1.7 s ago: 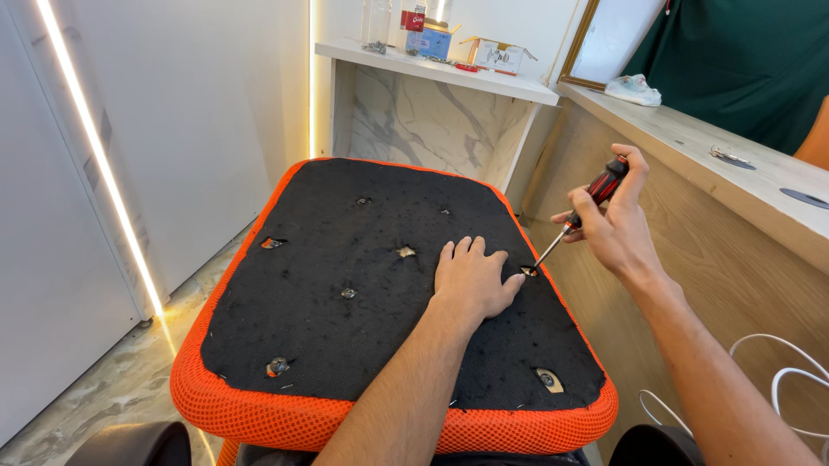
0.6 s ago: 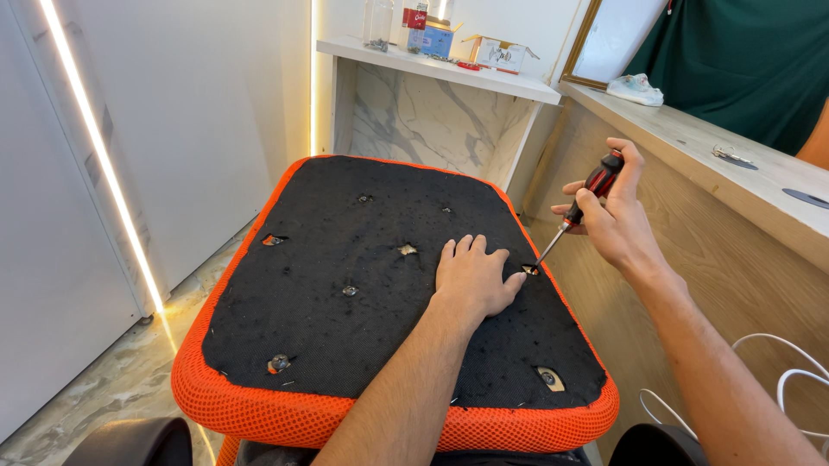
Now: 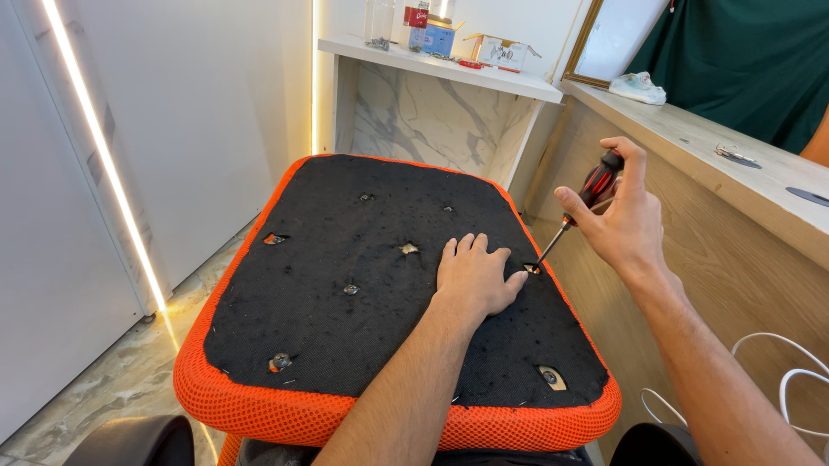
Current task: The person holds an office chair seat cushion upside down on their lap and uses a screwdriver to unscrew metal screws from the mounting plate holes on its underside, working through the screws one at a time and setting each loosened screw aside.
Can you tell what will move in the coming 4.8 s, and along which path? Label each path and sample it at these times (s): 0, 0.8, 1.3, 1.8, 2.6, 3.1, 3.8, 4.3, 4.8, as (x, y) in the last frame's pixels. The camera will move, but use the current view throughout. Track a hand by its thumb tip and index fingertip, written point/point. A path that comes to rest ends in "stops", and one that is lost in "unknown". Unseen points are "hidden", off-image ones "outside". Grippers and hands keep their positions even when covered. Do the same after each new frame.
red and black screwdriver: (587, 198) (590, 197) (589, 194) (592, 199) (592, 197) (593, 198) (565, 192) (566, 187) (583, 194)
right hand: (566, 195)/(612, 145) (579, 190)/(616, 147) (581, 193)/(607, 143) (581, 191)/(625, 148) (586, 192)/(614, 139) (579, 201)/(623, 151) (547, 197)/(575, 139) (557, 188)/(577, 128) (565, 198)/(604, 144)

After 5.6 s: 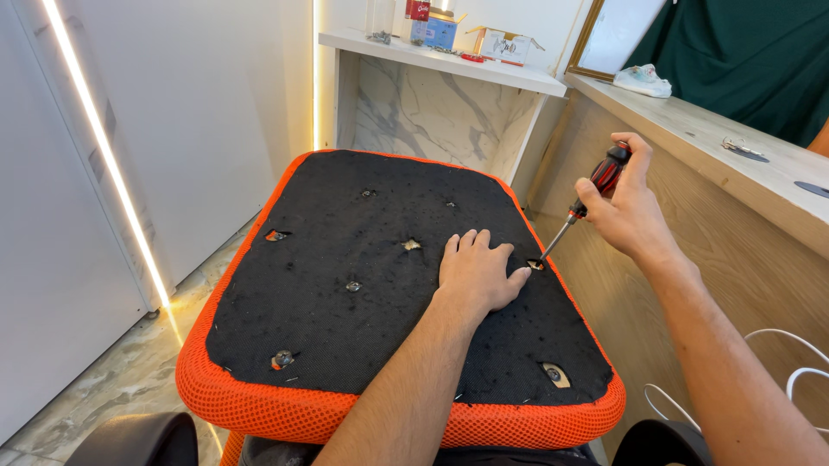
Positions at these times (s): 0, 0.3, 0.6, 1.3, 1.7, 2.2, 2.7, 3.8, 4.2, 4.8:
red and black screwdriver: (593, 190) (586, 188) (577, 187) (578, 185) (575, 182) (587, 188) (591, 188) (567, 185) (578, 186) (577, 184)
left hand: (526, 274)/(506, 248) (527, 275)/(507, 249) (527, 274)/(507, 248) (525, 283)/(529, 266) (523, 286)/(530, 265) (541, 283)/(529, 261) (547, 282)/(530, 262) (550, 288)/(530, 264) stops
right hand: (580, 184)/(617, 133) (574, 173)/(617, 122) (560, 189)/(597, 133) (563, 186)/(600, 119) (562, 192)/(585, 121) (572, 200)/(614, 141) (576, 188)/(605, 129) (551, 194)/(581, 131) (560, 194)/(598, 134) (561, 199)/(592, 132)

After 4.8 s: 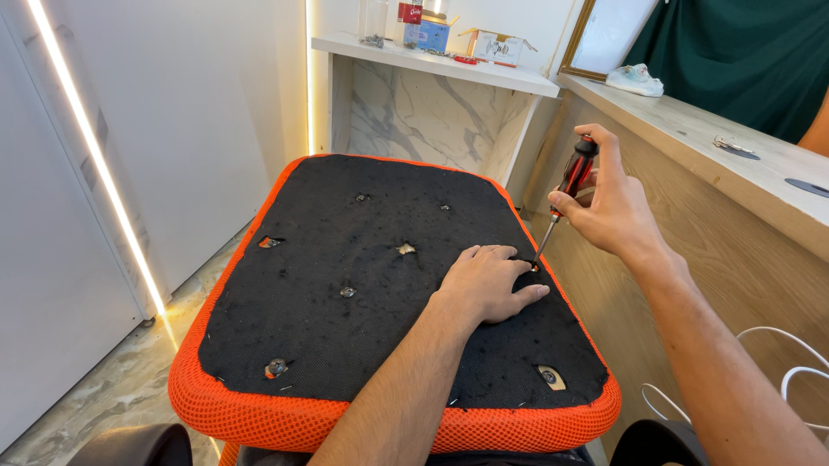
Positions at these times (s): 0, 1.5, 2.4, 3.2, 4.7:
red and black screwdriver: (570, 185) (582, 189) (575, 186) (584, 191) (390, 196)
small dark metal screw: (534, 264) (533, 263) (534, 263) (535, 266) (315, 265)
left hand: (544, 293)/(526, 268) (530, 280)/(505, 253) (528, 282)/(507, 253) (556, 297)/(527, 284) (285, 251)/(254, 228)
right hand: (555, 200)/(584, 133) (565, 187)/(601, 135) (561, 191)/(594, 132) (569, 197)/(607, 137) (381, 194)/(431, 141)

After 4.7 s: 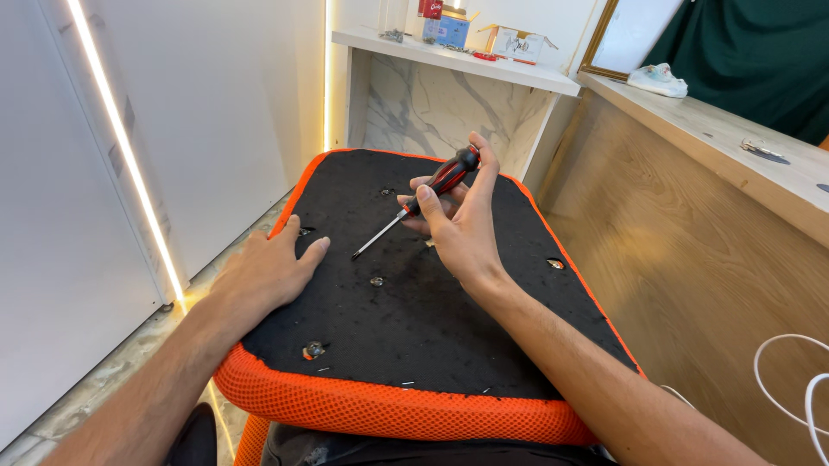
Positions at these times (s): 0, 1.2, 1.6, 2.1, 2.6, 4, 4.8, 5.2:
red and black screwdriver: (431, 190) (393, 172) (393, 173) (359, 162) (324, 146) (367, 146) (384, 164) (365, 151)
orange seat cushion with black underside: (422, 282) (456, 293) stops
small dark metal screw: (355, 256) (335, 235) (334, 235) (330, 237) (330, 234) hidden hidden hidden
left hand: (323, 241)/(292, 217) (326, 242)/(327, 235) (315, 248)/(331, 236) (316, 247)/(327, 237) (334, 241)/(326, 230) (343, 234)/(338, 227) (343, 240)/(334, 241) (341, 240)/(332, 239)
right hand: (423, 189)/(474, 136) (385, 171)/(446, 107) (383, 173)/(446, 106) (335, 160)/(373, 82) (308, 149)/(310, 64) (374, 153)/(347, 162) (399, 153)/(372, 172) (348, 147)/(381, 114)

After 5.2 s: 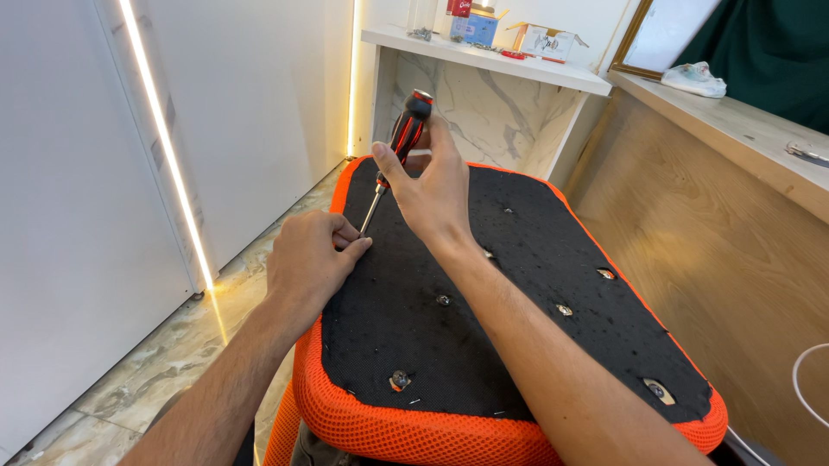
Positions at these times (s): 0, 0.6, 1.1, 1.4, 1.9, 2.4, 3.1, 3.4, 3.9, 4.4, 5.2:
red and black screwdriver: (394, 155) (387, 149) (394, 152) (386, 150) (388, 151) (390, 155) (389, 151) (387, 152) (384, 151) (381, 151) (369, 151)
left hand: (366, 245)/(356, 244) (363, 244)/(349, 247) (363, 242)/(348, 250) (362, 242)/(348, 247) (346, 251)/(346, 239) (340, 250)/(349, 238) (339, 252)/(349, 238) (341, 249)/(346, 233) (388, 266)/(344, 223) (388, 267)/(349, 224) (394, 269)/(353, 220)
right hand: (377, 151)/(410, 117) (378, 130)/(396, 70) (404, 127)/(415, 83) (387, 118)/(398, 65) (394, 126)/(395, 79) (393, 121)/(396, 77) (389, 120)/(400, 73) (385, 121)/(398, 79) (394, 113)/(381, 63) (380, 115)/(387, 85) (365, 107)/(364, 80)

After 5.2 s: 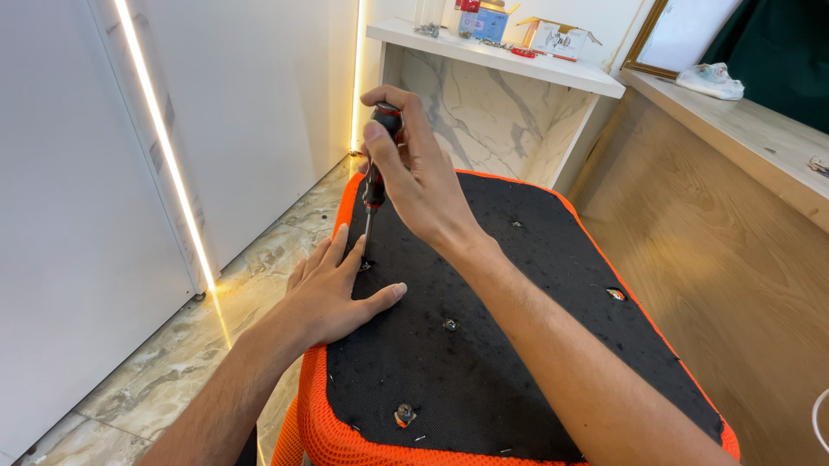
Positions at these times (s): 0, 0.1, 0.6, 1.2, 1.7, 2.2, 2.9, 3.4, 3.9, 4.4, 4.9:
left hand: (401, 292)/(359, 237) (401, 292)/(360, 239) (396, 292)/(359, 243) (400, 292)/(360, 240) (399, 291)/(359, 241) (399, 291)/(357, 241) (394, 287)/(352, 240) (393, 285)/(351, 239) (391, 283)/(336, 235) (390, 284)/(338, 237) (390, 283)/(347, 240)
right hand: (373, 132)/(372, 101) (369, 137)/(376, 101) (391, 143)/(387, 96) (381, 141)/(388, 100) (391, 152)/(397, 87) (373, 169)/(376, 93) (360, 169)/(367, 82) (355, 171)/(375, 93) (373, 160)/(391, 81) (368, 168)/(385, 89) (368, 167)/(397, 98)

